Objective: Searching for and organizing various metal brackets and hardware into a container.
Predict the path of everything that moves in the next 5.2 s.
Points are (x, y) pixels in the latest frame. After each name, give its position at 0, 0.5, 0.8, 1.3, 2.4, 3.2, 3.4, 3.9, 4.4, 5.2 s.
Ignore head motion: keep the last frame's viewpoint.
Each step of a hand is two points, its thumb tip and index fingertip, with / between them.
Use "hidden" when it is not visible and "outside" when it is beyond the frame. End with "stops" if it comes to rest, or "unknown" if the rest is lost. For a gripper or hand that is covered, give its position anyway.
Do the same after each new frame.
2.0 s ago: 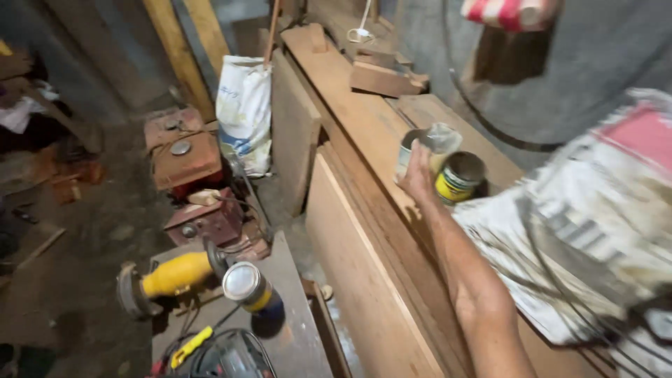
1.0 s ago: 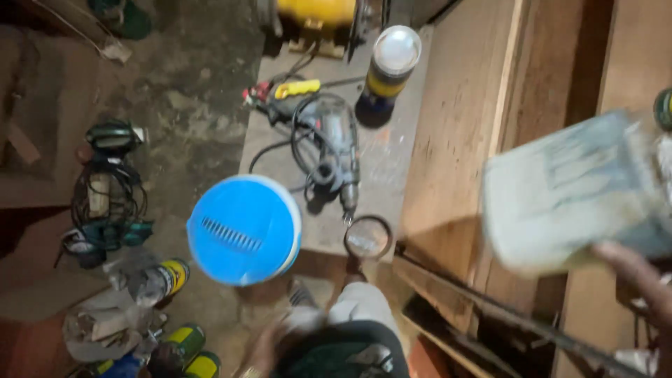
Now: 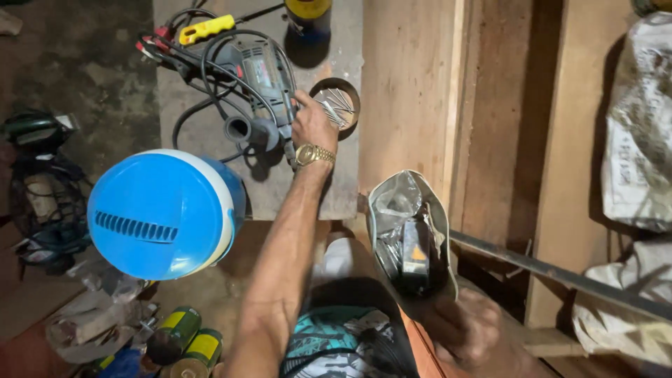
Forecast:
cut-off grey plastic jug: (412, 242) (343, 238) (296, 279) (274, 259) (290, 251) stops
round tin of nails: (335, 106) (267, 143) stops
small black box with orange label: (416, 255) (349, 243) hidden hidden (355, 237) (342, 239) (354, 236) (381, 230) (408, 223) (401, 221)
clear plastic bag of screws: (397, 202) (340, 223) (308, 236) (256, 255) (252, 244) (204, 289) (255, 282) (353, 268) (420, 259) (419, 255)
left hand: (317, 121)/(297, 100) (321, 185)/(291, 152) (271, 289)/(262, 256) (279, 275)/(245, 248) (244, 257)/(245, 256) (225, 323)/(224, 311) (266, 326)/(291, 302) (327, 272)/(332, 275) (304, 222)/(304, 224) (299, 261)/(305, 245)
right hand: (424, 334)/(418, 315) (368, 322)/(362, 306) (350, 306)/(355, 313) (314, 276)/(312, 251) (352, 273)/(357, 230) (328, 289)/(333, 179) (317, 316)/(314, 166) (345, 271)/(338, 204) (375, 244)/(402, 201) (374, 244)/(396, 208)

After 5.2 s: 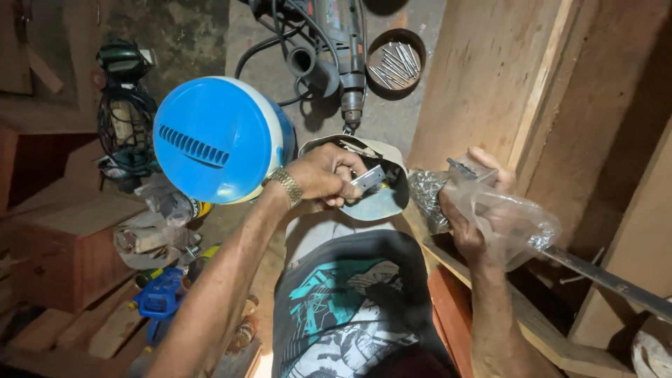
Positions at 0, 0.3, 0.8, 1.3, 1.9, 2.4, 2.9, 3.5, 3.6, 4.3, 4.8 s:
small black box with orange label: (469, 174) (484, 173) (471, 183) (481, 174) (482, 164) (482, 172) (485, 158) (488, 141) (492, 140) (496, 164) (476, 153)
clear plastic bag of screws: (478, 208) (489, 207) (480, 214) (486, 208) (491, 195) (487, 201) (400, 178) (492, 181) (498, 179) (499, 201) (480, 189)
orange blister packet: hidden hidden hidden hidden hidden (345, 141) (350, 127) (435, 112) (441, 110) (449, 134) (428, 125)
left hand: (356, 196)/(363, 185) (350, 178)/(353, 174) (357, 163)/(355, 164) (336, 153)/(343, 152) (358, 152)/(364, 150) (323, 168)/(336, 154) (350, 131)/(352, 118) (328, 182)/(322, 178) (330, 189)/(321, 181) (355, 202)/(342, 171) (354, 167)/(343, 164)
right hand: (437, 190)/(467, 163) (446, 188)/(489, 152) (449, 192)/(478, 165) (452, 187)/(490, 156) (460, 188)/(483, 155) (454, 208)/(468, 159) (444, 159)/(369, 129) (461, 179)/(461, 147) (461, 169)/(465, 138) (461, 183)/(460, 164) (443, 175)/(442, 151)

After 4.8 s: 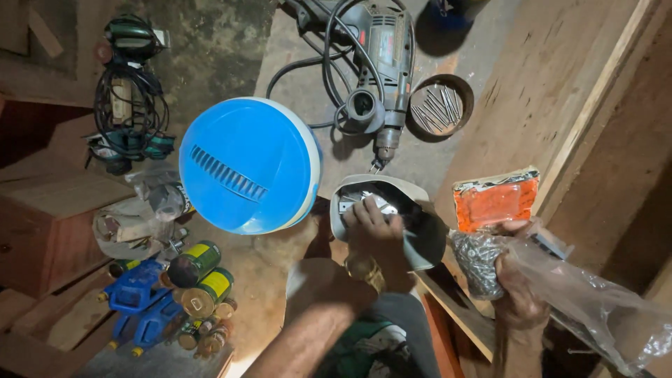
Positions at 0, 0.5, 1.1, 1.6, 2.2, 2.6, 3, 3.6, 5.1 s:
small black box with orange label: (546, 245) (535, 242) (525, 238) (509, 257) (522, 249) (532, 278) (526, 268) (538, 276) (548, 298)
clear plastic bag of screws: (546, 283) (537, 283) (536, 283) (517, 295) (528, 289) (536, 319) (532, 308) (528, 312) (549, 346)
orange blister packet: (496, 201) (486, 202) (471, 199) (458, 220) (474, 210) (495, 238) (490, 227) (498, 232) (514, 246)
left hand: (393, 214)/(383, 208) (402, 248)/(402, 242) (374, 254)/(392, 220) (363, 251)/(364, 208) (387, 208)/(382, 204) (376, 202)/(373, 206) (365, 222)/(368, 222) (400, 236)/(393, 234) (363, 229)/(363, 213)
right hand: (504, 258)/(505, 230) (498, 263)/(500, 229) (498, 286)/(493, 224) (494, 311)/(494, 281) (490, 277)/(491, 249) (498, 293)/(503, 263) (492, 282)/(495, 258) (493, 293)/(510, 263) (512, 305)/(510, 287)

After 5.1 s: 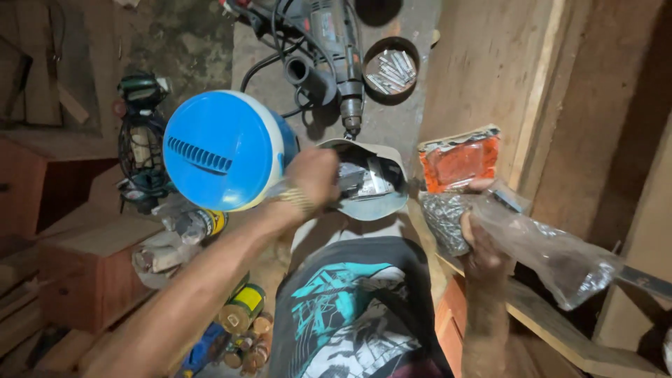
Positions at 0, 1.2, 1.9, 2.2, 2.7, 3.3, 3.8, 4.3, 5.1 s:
small black box with orange label: (506, 201) (517, 219) (433, 125) (401, 88) (396, 83) (389, 75) (376, 86) stops
clear plastic bag of screws: (509, 239) (521, 254) (422, 116) (371, 81) (358, 57) (358, 86) stops
orange blister packet: (460, 160) (474, 184) (393, 92) (369, 62) (364, 30) (357, 47) stops
silver metal hinge: (349, 183) (333, 205) (337, 192) (326, 187) (324, 183) (306, 200) (301, 201) (295, 187) (299, 181)
left hand: (337, 192)/(334, 178) (312, 214)/(311, 210) (330, 201)/(327, 201) (323, 199)/(321, 202) (315, 198)/(315, 194) (300, 220)/(293, 214) (302, 213)/(299, 210) (297, 197)/(294, 202) (302, 192)/(298, 194)
right hand: (474, 215)/(468, 199) (491, 245)/(494, 208) (405, 125)/(418, 115) (374, 96)/(390, 72) (363, 62)/(379, 35) (370, 94)/(395, 26) (377, 193)/(385, 163) (354, 196)/(362, 174) (341, 194)/(348, 170)

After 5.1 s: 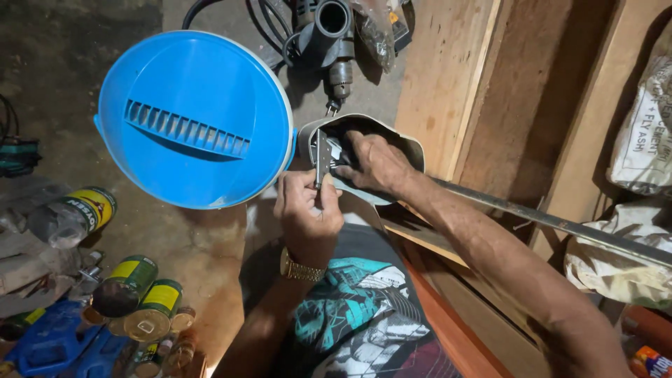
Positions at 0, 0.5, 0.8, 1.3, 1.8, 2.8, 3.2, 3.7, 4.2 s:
silver metal hinge: (322, 158) (319, 159) (318, 161) (313, 162) (320, 164) (368, 171) (371, 181) hidden hidden
bunch of silver metal hinges: (336, 151) hidden hidden hidden (395, 152) (407, 165) (403, 170) (538, 224) (481, 231)
left hand: (329, 173)/(323, 176) (321, 177)/(316, 182) (321, 177)/(315, 185) (315, 176)/(311, 181) (324, 181)/(314, 184) (357, 204)/(357, 199) (358, 215)/(350, 205) (355, 215)/(349, 189) (379, 203)/(383, 181)
right hand: (346, 170)/(350, 141) (340, 157)/(335, 149) (338, 157)/(336, 157) (358, 168)/(346, 147) (385, 169)/(385, 131) (438, 127)/(418, 120) (436, 140)/(403, 125) (604, 197)/(538, 189) (514, 214)/(488, 200)

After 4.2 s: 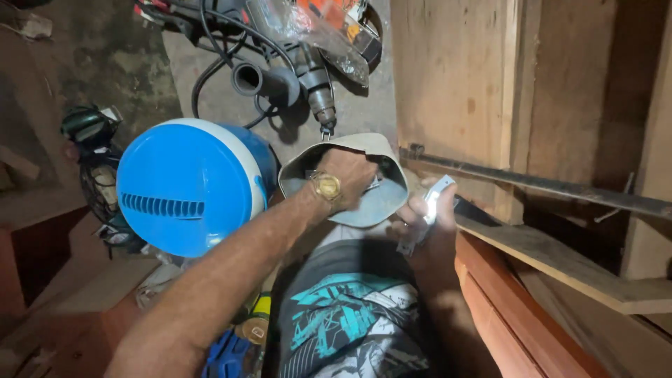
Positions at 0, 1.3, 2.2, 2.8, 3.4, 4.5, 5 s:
cut-off grey plastic jug: (346, 181) (346, 181) (346, 181) (346, 181) (346, 181) (331, 178) (331, 179)
bunch of silver metal hinges: (428, 210) (450, 187) (443, 183) (444, 183) (442, 185) (407, 186) (420, 169)
left hand: (352, 198)/(352, 177) (357, 172)/(372, 166) (349, 178)/(353, 179) (355, 183)/(360, 175) (365, 175)/(366, 178) (354, 183)/(356, 175) (347, 190)/(356, 182)
right hand: (458, 189)/(430, 180) (433, 175)/(435, 168) (424, 179)/(433, 166) (425, 177)/(433, 171) (425, 181)/(423, 181) (371, 190)/(389, 171) (384, 180)/(398, 157)

